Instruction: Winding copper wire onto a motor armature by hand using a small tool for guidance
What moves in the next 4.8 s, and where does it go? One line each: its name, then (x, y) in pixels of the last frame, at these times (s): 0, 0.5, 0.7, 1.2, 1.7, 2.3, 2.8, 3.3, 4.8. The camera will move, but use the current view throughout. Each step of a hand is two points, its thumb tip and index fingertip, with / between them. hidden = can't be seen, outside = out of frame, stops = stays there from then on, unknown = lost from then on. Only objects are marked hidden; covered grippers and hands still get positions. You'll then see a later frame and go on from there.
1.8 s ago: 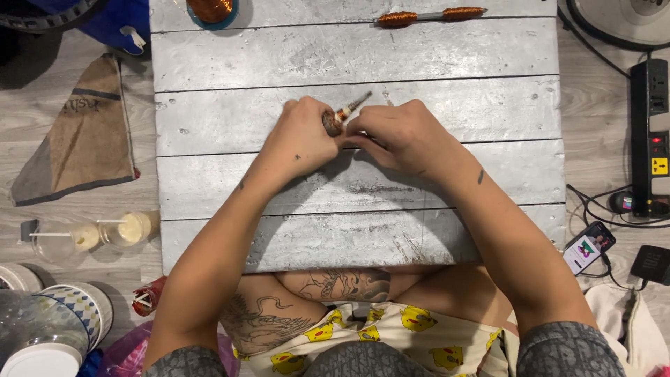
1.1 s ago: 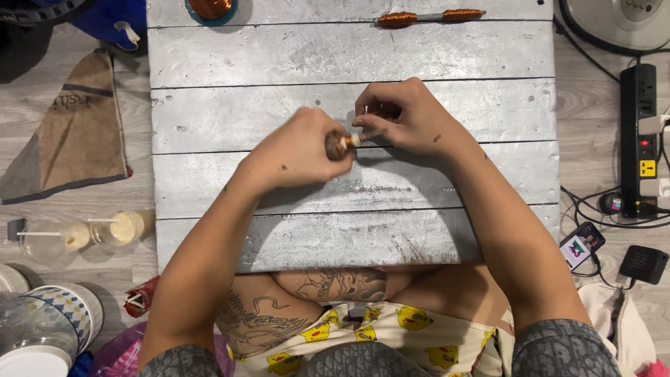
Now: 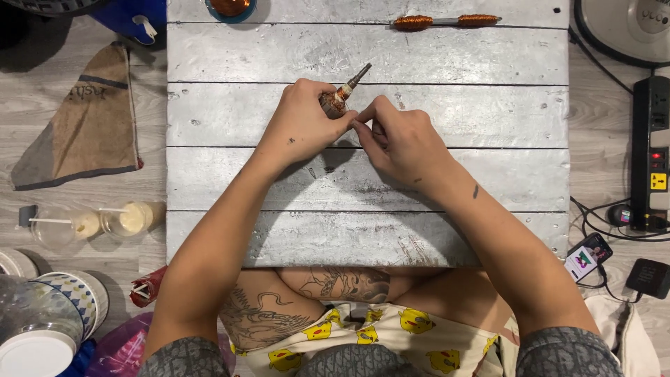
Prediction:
motor armature with metal shaft: (334, 103) (338, 117) (351, 149) (350, 133) (338, 115) (354, 156) (345, 136) (345, 129) (358, 169)
left hand: (351, 112)/(333, 127) (358, 130)/(337, 140) (367, 165)/(339, 169) (357, 147)/(340, 159) (355, 125)/(339, 137) (357, 173)/(336, 177) (342, 152)/(333, 162) (354, 142)/(332, 154) (366, 185)/(342, 188)
right hand: (361, 126)/(361, 122) (373, 117)/(372, 115) (377, 119)/(375, 117) (370, 137)/(367, 133) (372, 124)/(372, 120) (373, 129)/(367, 126) (369, 144)/(366, 143) (366, 147)/(361, 144) (378, 135)/(377, 135)

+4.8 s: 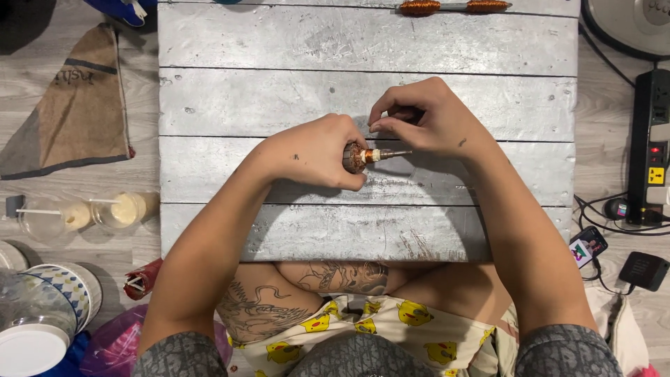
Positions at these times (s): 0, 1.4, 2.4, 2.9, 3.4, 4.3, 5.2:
motor armature with metal shaft: (355, 158) (339, 137) (345, 111) (359, 134) (367, 140) (359, 131) (345, 106)
left hand: (363, 175)/(339, 178) (355, 113)/(360, 143) (360, 126)/(342, 137) (369, 143)/(347, 149) (358, 145)/(341, 147) (355, 139)/(338, 143) (365, 116)/(359, 119)

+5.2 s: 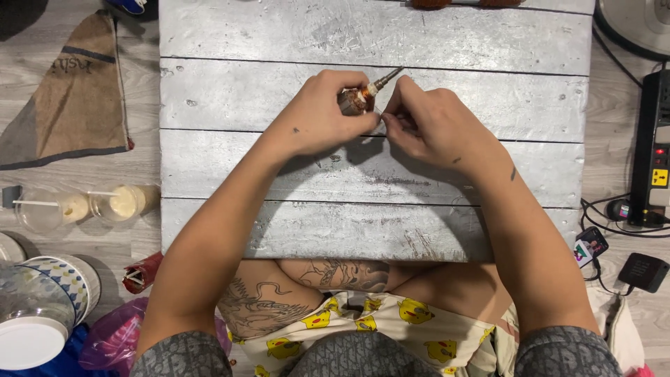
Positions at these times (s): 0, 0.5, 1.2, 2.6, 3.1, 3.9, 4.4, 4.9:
motor armature with metal shaft: (354, 99) (349, 101) (352, 113) (347, 110) (363, 154) (347, 127) (352, 135) (352, 102)
left hand: (374, 110)/(367, 113) (366, 77)/(369, 103) (360, 102)/(377, 128) (374, 135)/(342, 142) (371, 180)/(348, 178) (378, 149)/(347, 155) (365, 151)/(347, 158) (366, 97)/(366, 122)
right hand: (389, 122)/(394, 111) (398, 107)/(407, 101) (398, 112)/(404, 110) (385, 112)/(383, 110) (385, 123)/(381, 119) (383, 124)/(383, 128) (380, 135)/(381, 138) (386, 118)/(389, 109)

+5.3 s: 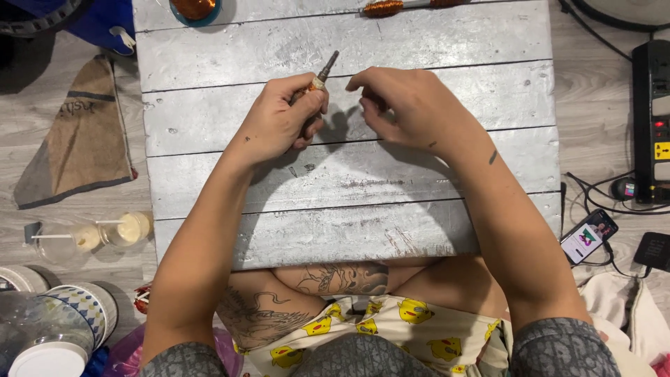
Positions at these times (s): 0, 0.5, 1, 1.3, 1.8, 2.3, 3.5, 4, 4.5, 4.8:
motor armature with metal shaft: (311, 99) (274, 79) (259, 78) (261, 83) (223, 72) (162, 72) (167, 75) (254, 96) (299, 116) (302, 120)
left hand: (326, 92)/(324, 114) (284, 64)/(288, 83) (267, 56)/(275, 74) (265, 54)/(276, 75) (210, 37)/(229, 52) (135, 41)/(157, 53) (147, 47)/(167, 59) (258, 75)/(267, 87) (311, 104)/(316, 116) (315, 111)/(320, 123)
right hand: (366, 105)/(351, 90) (378, 89)/(361, 44) (383, 75)/(375, 47) (376, 78)/(377, 55) (404, 61)/(405, 42) (495, 16)/(491, 12) outside (528, 15)/(535, 7) (381, 97)/(376, 50) (354, 130)/(350, 106)

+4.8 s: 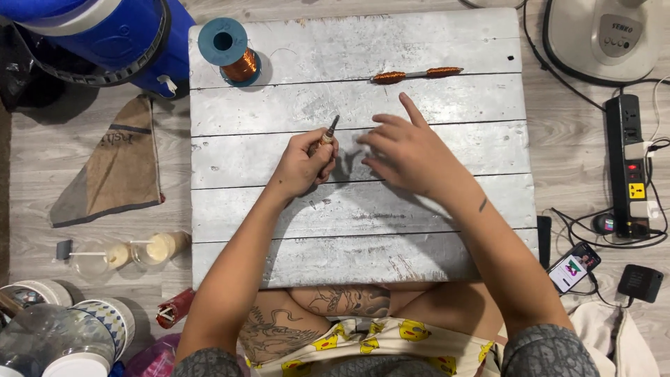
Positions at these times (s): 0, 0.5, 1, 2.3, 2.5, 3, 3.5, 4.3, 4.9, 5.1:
motor armature with metal shaft: (320, 152) (336, 169) (351, 176) (358, 178) (355, 169) (357, 155) (363, 155) (354, 147) (359, 146) (362, 146)
left hand: (331, 145)/(335, 155) (354, 173)/(346, 174) (367, 190)/(350, 180) (379, 187)/(363, 188) (376, 178)/(363, 174) (356, 141)/(370, 158) (357, 141)/(376, 145) (357, 132)/(371, 142) (362, 134)/(378, 144) (364, 136)/(380, 144)
right hand: (364, 161)/(361, 142) (362, 169)/(360, 170) (368, 177)/(367, 173) (377, 174)/(376, 169) (371, 166)/(377, 161) (374, 145)/(370, 140) (374, 142)/(374, 140) (381, 134)/(382, 138) (377, 136)/(381, 143) (376, 138)/(379, 144)

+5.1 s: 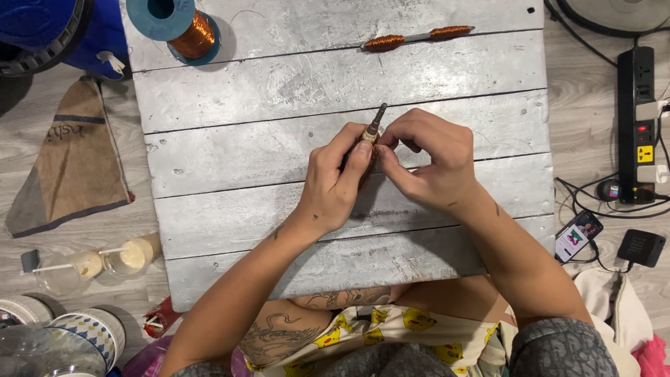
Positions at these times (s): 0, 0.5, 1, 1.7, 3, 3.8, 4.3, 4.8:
motor armature with metal shaft: (362, 151) (359, 150) (361, 149) (369, 155) (357, 143) (353, 168) (358, 147) (358, 146)
left hand: (365, 141)/(384, 146) (363, 140)/(381, 145) (364, 143)/(379, 142) (374, 152)/(384, 138) (365, 131)/(378, 139) (361, 141)/(377, 157) (364, 137)/(374, 150) (367, 141)/(372, 147)
right hand: (379, 139)/(384, 148) (386, 140)/(378, 147) (383, 149)/(381, 156) (387, 150)/(395, 154) (388, 139)/(382, 132) (385, 148)/(384, 153) (381, 144)/(380, 139) (379, 139)/(379, 143)

